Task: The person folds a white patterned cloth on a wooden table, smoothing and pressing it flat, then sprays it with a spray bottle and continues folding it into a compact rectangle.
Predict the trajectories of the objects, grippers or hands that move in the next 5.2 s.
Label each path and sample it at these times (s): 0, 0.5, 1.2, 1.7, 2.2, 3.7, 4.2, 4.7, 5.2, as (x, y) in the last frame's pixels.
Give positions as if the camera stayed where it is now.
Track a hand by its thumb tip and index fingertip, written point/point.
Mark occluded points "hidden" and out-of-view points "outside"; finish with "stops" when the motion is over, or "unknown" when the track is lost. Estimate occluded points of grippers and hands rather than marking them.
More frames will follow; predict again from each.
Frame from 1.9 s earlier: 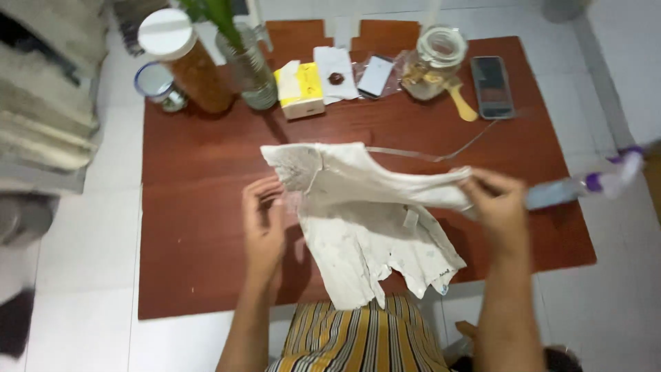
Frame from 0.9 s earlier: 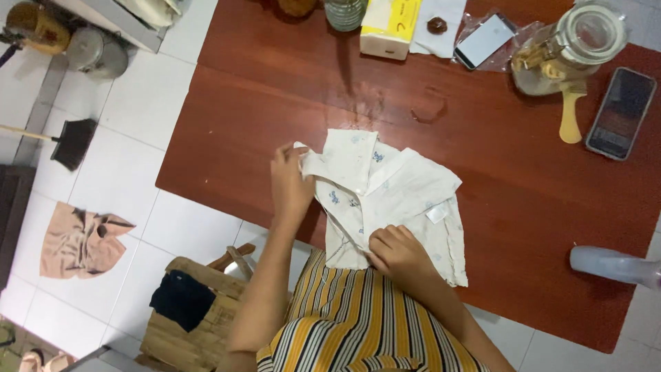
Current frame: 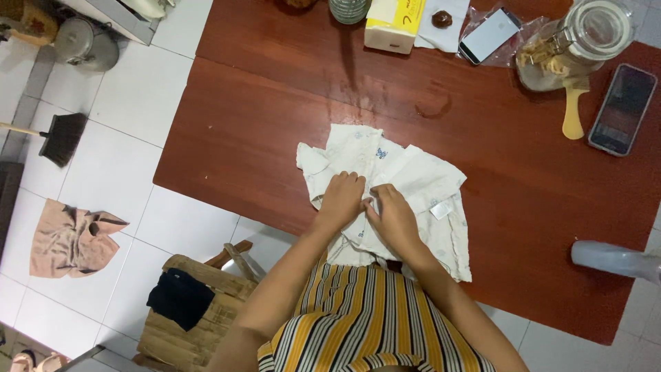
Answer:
white patterned baby garment: (384, 200) (383, 200) (386, 201) (391, 200) (391, 200) (373, 191) stops
thin wire hanger: (359, 240) (359, 240) (359, 240) (359, 240) (383, 237) (401, 188) (342, 255) (229, 331) outside
left hand: (365, 202)/(359, 190) (367, 186)/(360, 187) (368, 182)/(359, 192) (307, 141)/(314, 151) (347, 181)/(327, 159) (250, 144)/(234, 117) (293, 285)/(308, 266) outside (207, 365)/(213, 371)
right hand: (366, 205)/(370, 194) (364, 198)/(366, 185) (365, 199)/(368, 200) (383, 191)/(385, 195) (331, 230)/(321, 205) (389, 196)/(380, 189) (337, 224)/(336, 226) (274, 272)/(267, 268) (245, 253)/(246, 253)

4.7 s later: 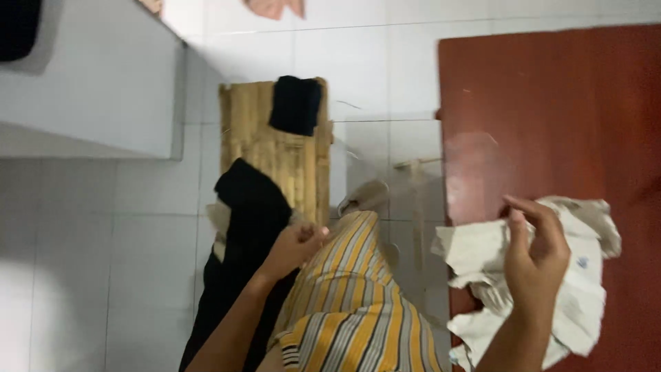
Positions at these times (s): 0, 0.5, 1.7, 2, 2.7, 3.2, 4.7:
white patterned baby garment: (527, 279) (527, 279) (527, 279) (527, 279) (527, 279) (531, 279) (596, 319)
thin wire hanger: (398, 181) (235, 121) (252, 121) (260, 131) hidden hidden hidden
left hand: (327, 233)/(314, 248) (268, 157)/(267, 164) (288, 153)/(266, 169) (285, 160)/(284, 174) (444, 148)/(446, 138) (550, 215)/(544, 203) outside
right hand: (515, 211)/(507, 200) (455, 162)/(447, 162) (452, 136)/(447, 140) (461, 146)/(456, 147) (551, 241)/(546, 240) (533, 261)/(562, 255) outside

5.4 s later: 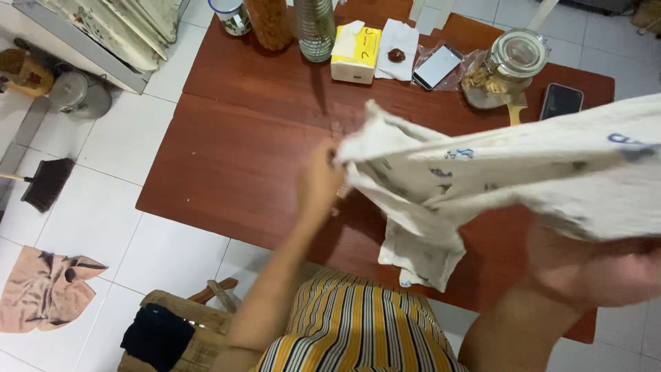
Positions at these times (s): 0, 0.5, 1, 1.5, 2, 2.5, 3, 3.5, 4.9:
white patterned baby garment: (454, 181) (384, 184) (386, 195) (413, 190) (412, 189) (407, 192) (408, 189) (417, 194) hidden
left hand: (339, 167)/(342, 160) (286, 145)/(282, 127) (291, 164)/(294, 160) (389, 185)/(388, 174) (415, 187)/(410, 194) (401, 170)/(378, 148) (403, 158)/(404, 162) (409, 170)/(386, 128) unknown
right hand: outside (448, 171)/(431, 183) (504, 187)/(508, 163) (395, 194)/(384, 183) (403, 185)/(390, 178) (446, 175)/(442, 186) (418, 195)/(423, 176) (473, 183)/(466, 170) (463, 189)/(499, 181)

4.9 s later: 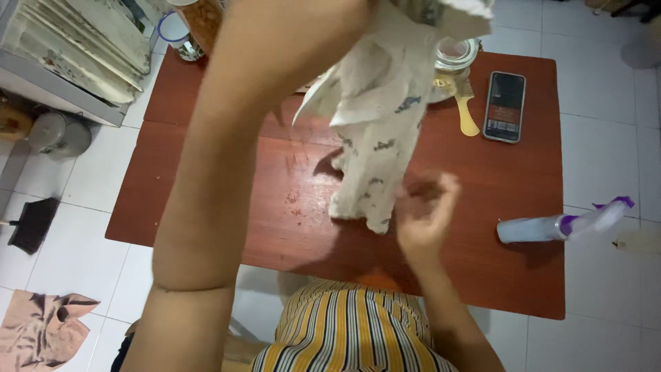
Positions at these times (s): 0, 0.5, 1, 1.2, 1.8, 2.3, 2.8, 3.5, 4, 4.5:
white patterned baby garment: hidden (361, 114) (342, 154) (363, 192) (368, 207) (355, 204) (355, 193) (350, 191) (345, 194) (353, 199)
right hand: (397, 188)/(427, 177) (433, 183)/(444, 164) (639, 157)/(650, 164) (474, 144)/(474, 138) (460, 178)/(477, 182) (439, 172)/(443, 173) (445, 117)/(447, 117) (440, 142)/(445, 140) (451, 204)/(451, 198) (452, 286)/(439, 259)

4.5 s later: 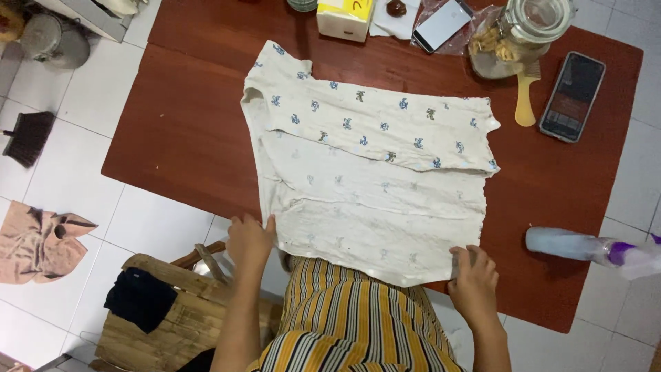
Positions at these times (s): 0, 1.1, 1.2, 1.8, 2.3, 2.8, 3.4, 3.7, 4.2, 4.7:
white patterned baby garment: (372, 174) (371, 141) (373, 138) (373, 144) (363, 145) (351, 146) (346, 147) (326, 159) (321, 159) (314, 160)
left hand: (272, 216)/(257, 228) (291, 177)/(269, 174) (300, 179)/(275, 177) (255, 202)/(257, 195) (272, 213)/(263, 192) (255, 204)/(252, 191) (232, 198)/(239, 172) (216, 204)/(223, 183) (239, 182)/(225, 173) (232, 165)/(231, 166)
right hand: (459, 282)/(452, 252) (493, 177)/(517, 165) (492, 182)/(511, 174) (495, 186)/(499, 186) (297, 214)/(288, 212) (277, 188)/(281, 188) (279, 217)/(282, 216) (243, 231)/(243, 224) (230, 152)/(233, 143) (233, 137)/(234, 135)

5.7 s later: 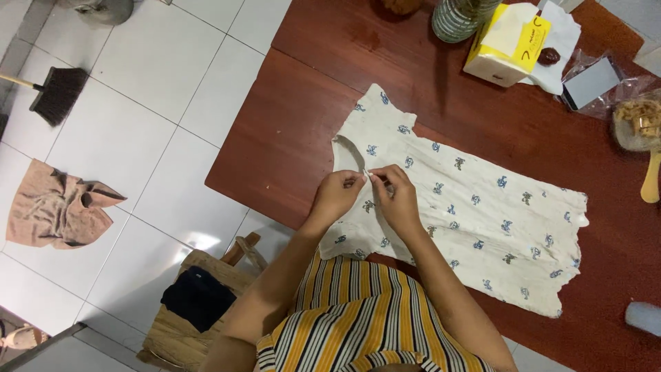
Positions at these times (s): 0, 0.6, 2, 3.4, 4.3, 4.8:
left hand: (363, 178)/(363, 177) (357, 176)/(364, 188) (369, 183)/(364, 177) (389, 190)/(379, 180) (381, 188)/(373, 181) (382, 189)/(370, 180)
right hand: (372, 176)/(369, 173) (363, 183)/(370, 175) (382, 189)/(383, 180) (394, 190)/(392, 187) (388, 192)/(387, 192) (390, 192)/(390, 192)

